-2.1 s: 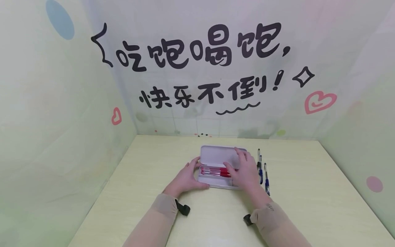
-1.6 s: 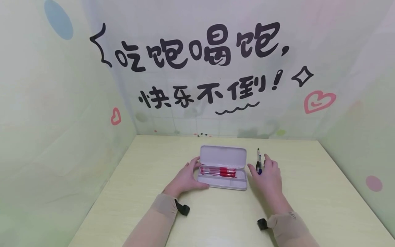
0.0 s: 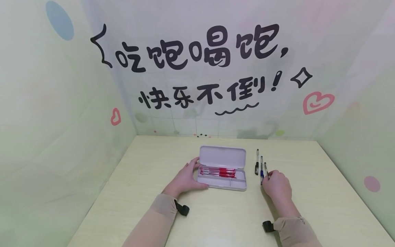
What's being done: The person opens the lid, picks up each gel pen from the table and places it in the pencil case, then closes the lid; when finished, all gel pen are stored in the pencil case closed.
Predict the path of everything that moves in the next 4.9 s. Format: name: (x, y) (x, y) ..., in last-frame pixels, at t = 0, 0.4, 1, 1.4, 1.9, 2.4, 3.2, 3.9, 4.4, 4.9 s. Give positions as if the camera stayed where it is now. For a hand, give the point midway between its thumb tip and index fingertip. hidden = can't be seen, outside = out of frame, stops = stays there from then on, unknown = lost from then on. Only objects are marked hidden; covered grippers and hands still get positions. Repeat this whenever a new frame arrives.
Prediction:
blue gel pen: (267, 175) (265, 170) (236, 164) (217, 167) (212, 173) (212, 173) (217, 175) stops
right hand: (271, 178) (269, 172) (240, 167) (223, 170) (216, 174) (216, 172) (251, 158) (267, 168) (267, 174) (268, 177)

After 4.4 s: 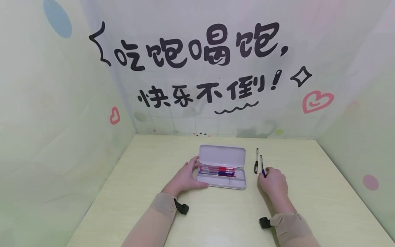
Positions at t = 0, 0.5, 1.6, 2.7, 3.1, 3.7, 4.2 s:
blue gel pen: (263, 169) (263, 169) (234, 159) (216, 168) stops
right hand: (267, 172) (267, 175) (241, 163) (223, 168) (224, 164) (250, 153) (261, 159)

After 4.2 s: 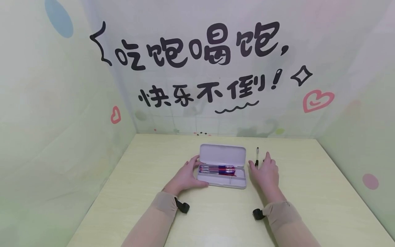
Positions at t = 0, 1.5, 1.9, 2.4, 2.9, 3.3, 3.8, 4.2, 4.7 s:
black gel pen: (257, 159) (253, 149) (231, 152) (217, 166) (216, 169) stops
right hand: (261, 158) (258, 158) (238, 158) (227, 168) (226, 171) (226, 162) (238, 146) (239, 146) (239, 154)

